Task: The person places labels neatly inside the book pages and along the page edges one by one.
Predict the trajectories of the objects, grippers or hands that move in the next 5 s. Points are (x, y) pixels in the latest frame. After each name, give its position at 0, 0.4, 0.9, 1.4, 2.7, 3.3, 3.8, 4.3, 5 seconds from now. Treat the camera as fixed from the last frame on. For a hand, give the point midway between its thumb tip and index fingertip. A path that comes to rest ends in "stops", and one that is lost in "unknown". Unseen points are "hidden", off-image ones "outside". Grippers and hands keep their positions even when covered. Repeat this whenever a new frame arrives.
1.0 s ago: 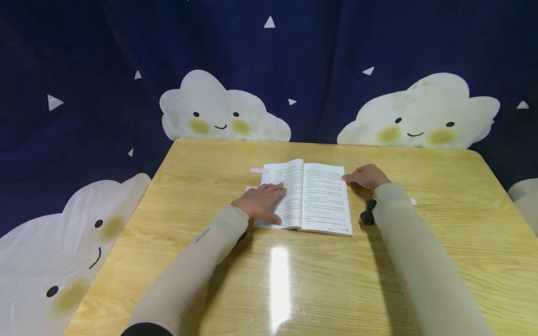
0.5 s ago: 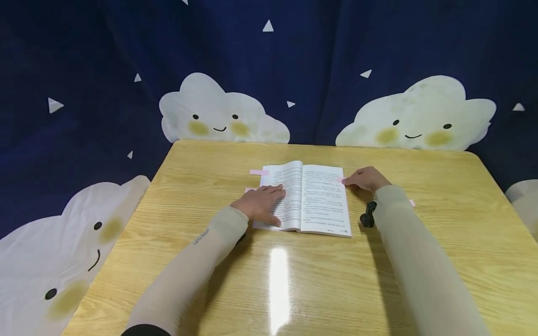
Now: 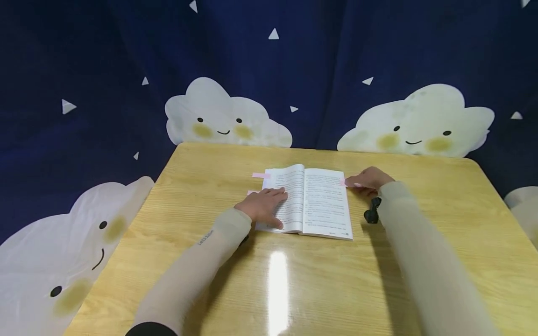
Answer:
pink sticky label pad: (404, 205) (404, 205) (404, 205) (404, 205) (394, 208) (396, 206) (393, 204) (396, 205) (398, 205)
right hand: (353, 184) (375, 180) (402, 191) (411, 197) (402, 209) (405, 208) (404, 206) (400, 205) (407, 208)

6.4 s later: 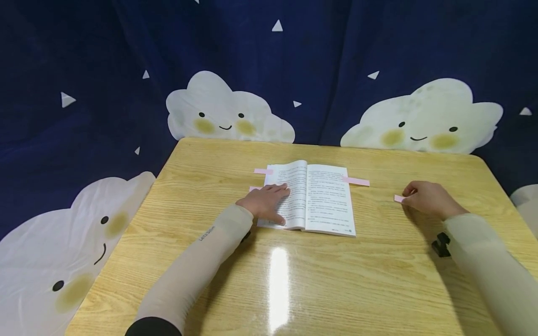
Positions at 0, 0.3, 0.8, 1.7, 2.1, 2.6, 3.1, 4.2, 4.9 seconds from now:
pink sticky label pad: (401, 199) (400, 199) (408, 207) (405, 204) stops
right hand: (405, 199) (407, 201) (403, 206) (411, 207) (411, 206) (412, 205) (411, 205) (415, 204) (415, 203)

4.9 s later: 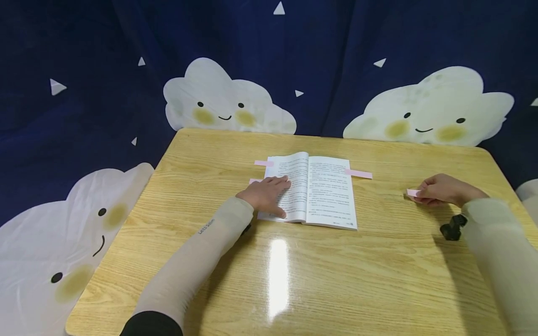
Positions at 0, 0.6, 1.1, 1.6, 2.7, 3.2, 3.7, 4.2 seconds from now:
pink sticky label: (415, 193) (415, 194) (415, 193) (398, 190) (355, 188) (354, 192) stops
pink sticky label pad: (411, 197) (411, 197) (436, 203) stops
right hand: (419, 198) (418, 198) (417, 196) (402, 192) (360, 192) stops

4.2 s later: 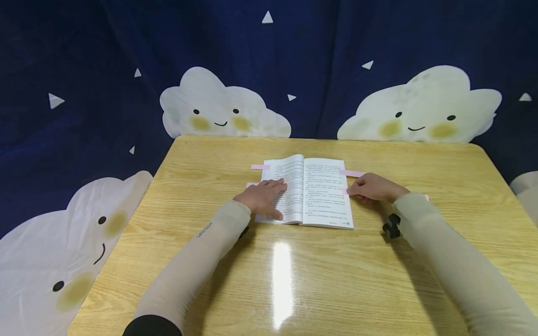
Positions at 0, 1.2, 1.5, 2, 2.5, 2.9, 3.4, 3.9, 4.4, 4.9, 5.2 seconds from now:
right hand: (354, 195) (357, 191) (353, 192) (353, 196) (349, 195) (349, 200) (350, 200) (370, 195) (403, 194) (420, 192) (425, 191)

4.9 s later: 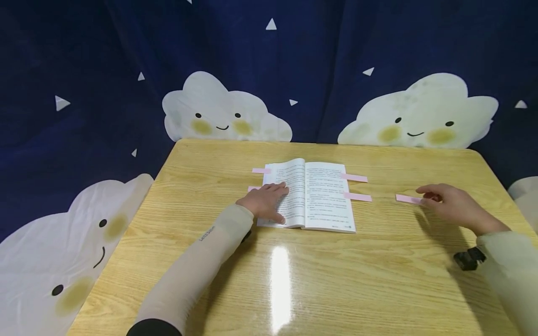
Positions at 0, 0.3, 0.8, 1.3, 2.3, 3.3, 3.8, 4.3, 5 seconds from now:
right hand: (420, 195) (425, 195) (408, 198) (407, 199) (411, 201) (412, 196) (415, 194) unknown

